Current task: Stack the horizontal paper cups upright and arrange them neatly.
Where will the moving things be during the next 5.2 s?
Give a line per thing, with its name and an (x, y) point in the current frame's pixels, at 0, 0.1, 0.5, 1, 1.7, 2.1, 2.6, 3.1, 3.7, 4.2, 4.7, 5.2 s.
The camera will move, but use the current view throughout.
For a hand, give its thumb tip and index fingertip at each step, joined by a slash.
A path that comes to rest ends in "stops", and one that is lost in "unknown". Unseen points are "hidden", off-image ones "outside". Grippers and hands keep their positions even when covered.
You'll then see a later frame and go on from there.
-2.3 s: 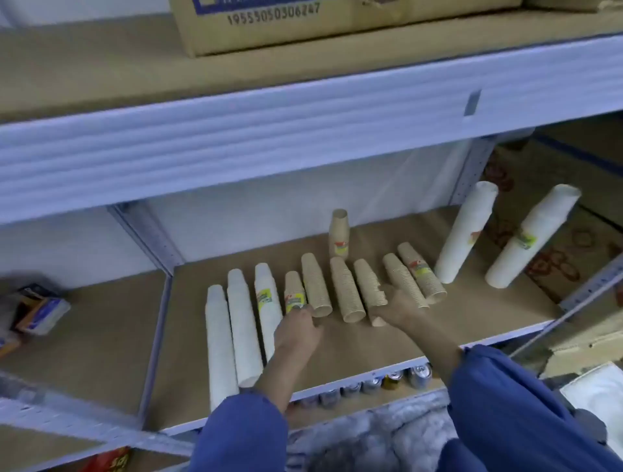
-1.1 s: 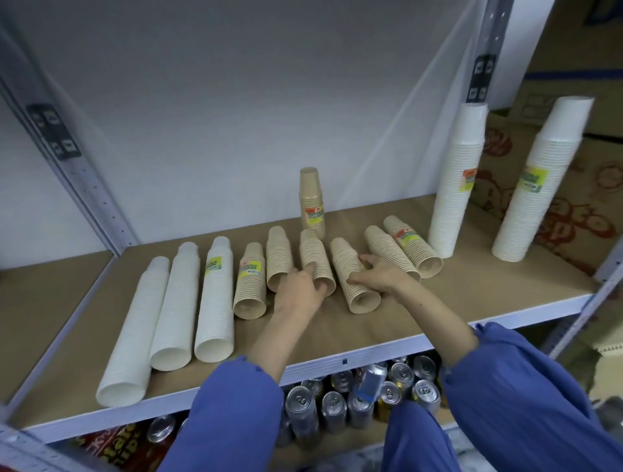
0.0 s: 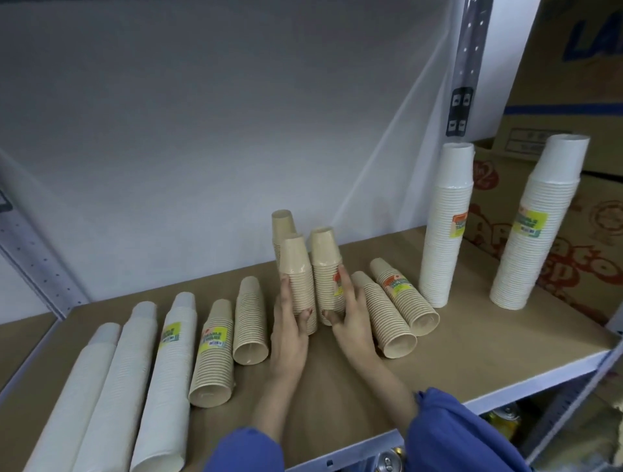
short brown paper cup stack: (297, 282) (298, 283) (289, 280) stops
short brown paper cup stack: (384, 314) (384, 314) (384, 314) (384, 314) (384, 314) (380, 315) (377, 326) (368, 280) (363, 276) stops
short brown paper cup stack: (404, 296) (404, 296) (404, 296) (404, 296) (404, 296) (398, 294) (410, 315) (405, 267) (400, 269) stops
left hand: (309, 304)/(291, 273) (308, 303)/(294, 275) (295, 307)/(278, 274) (295, 304)/(272, 274) (362, 312)/(339, 285) (393, 304)/(362, 283) (399, 323)/(362, 291) (379, 302)/(352, 257) (370, 302)/(351, 268) (371, 306)/(350, 270) (318, 328)/(304, 287) (203, 342)/(179, 306)
right hand: (324, 312)/(341, 263) (324, 309)/(341, 262) (319, 299)/(340, 258) (317, 303)/(341, 261) (390, 295)/(393, 257) (396, 304)/(402, 277) (404, 327)/(402, 284) (397, 303)/(417, 248) (394, 306)/(420, 258) (391, 305)/(421, 257) (385, 327)/(400, 287) (242, 334)/(264, 300)

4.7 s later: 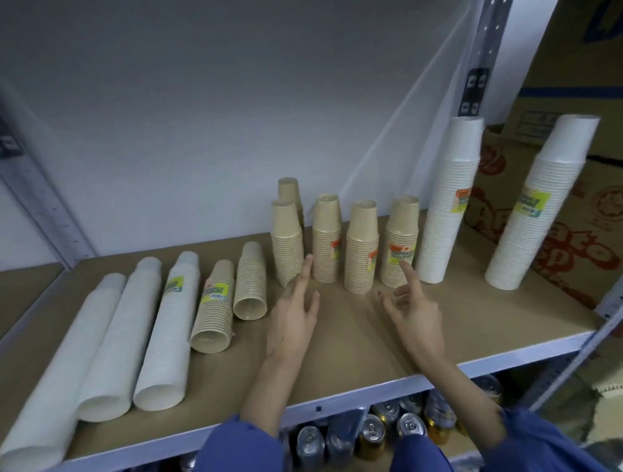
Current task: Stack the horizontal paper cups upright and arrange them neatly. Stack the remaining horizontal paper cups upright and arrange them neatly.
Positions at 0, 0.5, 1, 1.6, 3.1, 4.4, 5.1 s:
tall white paper cup stack: (124, 339) (124, 339) (124, 339) (124, 339) (124, 339) (133, 354) (107, 266)
tall white paper cup stack: (171, 329) (171, 329) (171, 329) (171, 329) (171, 329) (171, 342) (152, 266)
short brown paper cup stack: (215, 305) (215, 305) (218, 313) (214, 255) (210, 259) stops
short brown paper cup stack: (251, 280) (251, 280) (245, 277) (247, 250) stops
left hand: (317, 288)/(307, 248) (206, 293)/(185, 258) (228, 286)/(207, 280) (225, 271)/(199, 240) (198, 303)/(171, 259) (149, 345)/(127, 309) (130, 298)/(82, 261)
right hand: (381, 294)/(400, 257) (243, 290)/(267, 261) (229, 283)/(252, 256) (243, 285)/(263, 233) (244, 314)/(252, 298) (153, 357)/(192, 303) (146, 316)/(177, 250)

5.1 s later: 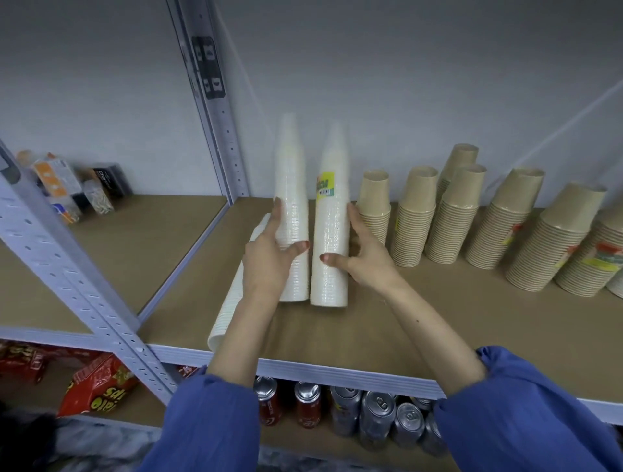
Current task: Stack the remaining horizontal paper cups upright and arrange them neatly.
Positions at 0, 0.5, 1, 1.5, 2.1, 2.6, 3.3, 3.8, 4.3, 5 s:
tall white paper cup stack: (234, 297) (234, 297) (234, 297) (234, 297) (234, 297) (234, 284) (215, 196) (215, 195) (221, 194) (234, 189)
tall white paper cup stack: (291, 204) (278, 184) (275, 178) stops
tall white paper cup stack: (332, 212) (325, 181) (320, 175) stops
left hand: (306, 238)/(274, 195) (300, 232)/(261, 202) (294, 228)/(264, 199) (274, 235)/(253, 196) (180, 284)/(194, 271) (210, 289)/(212, 278) (207, 290)/(211, 277) (206, 288)/(208, 275) (250, 270)/(209, 228) (269, 270)/(230, 246)
right hand: (319, 257)/(348, 202) (318, 244)/(342, 199) (313, 233)/(337, 199) (316, 255)/(335, 224) (243, 271)/(259, 284) (220, 286)/(247, 265) (222, 262)/(245, 209) (224, 267)/(247, 216) (276, 253)/(284, 209) (274, 259)/(290, 210)

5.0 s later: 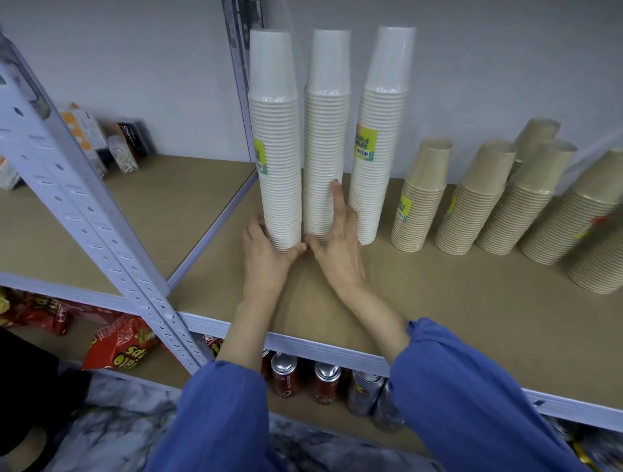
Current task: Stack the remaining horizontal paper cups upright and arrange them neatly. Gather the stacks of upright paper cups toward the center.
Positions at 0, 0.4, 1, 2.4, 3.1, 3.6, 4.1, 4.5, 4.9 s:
tall white paper cup stack: (277, 151) (274, 152) (271, 151) (268, 150) (265, 149) (265, 150) stops
tall white paper cup stack: (325, 141) (325, 142) (323, 141) (313, 142) stops
left hand: (305, 244)/(264, 215) (293, 242)/(268, 215) (291, 240)/(251, 193) (287, 240)/(246, 192) (290, 239)/(243, 192) (285, 240)/(245, 191) (290, 243)/(235, 200) (412, 241)/(391, 193) (420, 236)/(401, 185)
right hand: (312, 233)/(336, 181) (320, 236)/(340, 181) (321, 240)/(339, 182) (301, 236)/(338, 183) (299, 236)/(338, 181) (310, 236)/(336, 180) (338, 247)/(343, 226) (447, 240)/(485, 205) (444, 232)/(502, 184)

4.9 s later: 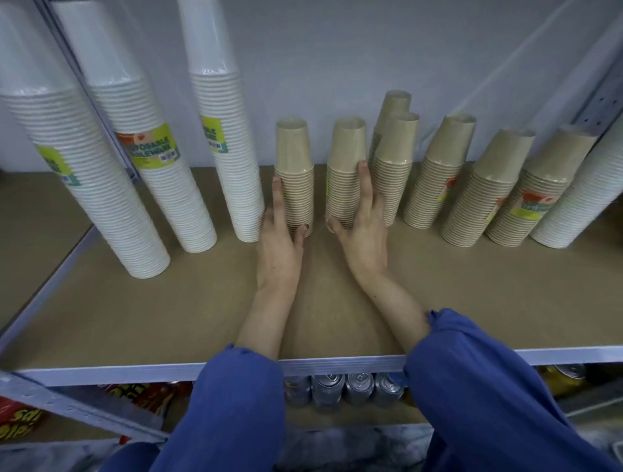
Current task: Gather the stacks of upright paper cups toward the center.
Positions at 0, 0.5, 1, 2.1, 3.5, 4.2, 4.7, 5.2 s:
short brown paper cup stack: (346, 173) (343, 173) (342, 175) (325, 171) stops
short brown paper cup stack: (393, 167) (393, 167) (393, 167) (393, 167) (389, 169) (379, 177) (371, 181) (367, 181)
left hand: (303, 223)/(270, 174) (311, 224)/(266, 187) (310, 223)/(267, 179) (297, 225)/(267, 173) (287, 230)/(261, 182) (286, 237)/(265, 184) stops
right hand: (326, 214)/(364, 160) (330, 216)/(370, 162) (336, 222)/(367, 164) (324, 222)/(347, 161) (372, 208)/(411, 160) (368, 227)/(404, 169) (362, 229)/(396, 170) (355, 231)/(397, 172)

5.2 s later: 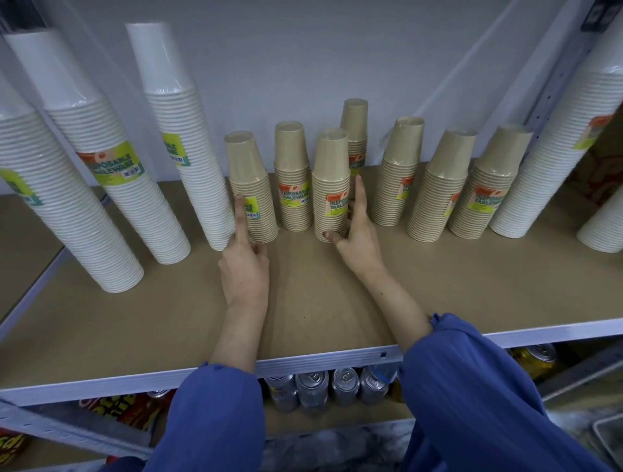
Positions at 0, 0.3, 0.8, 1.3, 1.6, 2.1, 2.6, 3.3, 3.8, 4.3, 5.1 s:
left hand: (253, 246)/(233, 192) (258, 248)/(236, 201) (389, 235)/(377, 193) (404, 214)/(384, 163) (397, 212)/(381, 160) (394, 215)/(371, 164) (385, 215)/(369, 163) (387, 223)/(366, 177) (464, 260)/(462, 255) (501, 252)/(503, 228) (541, 217)/(547, 167)
right hand: (324, 233)/(359, 175) (316, 234)/(361, 180) (429, 231)/(467, 189) (423, 228)/(471, 172) (423, 229)/(472, 171) (425, 234)/(472, 175) (415, 232)/(461, 173) (409, 237)/(459, 176) (496, 244)/(515, 219) (575, 217)/outside (599, 216)/outside

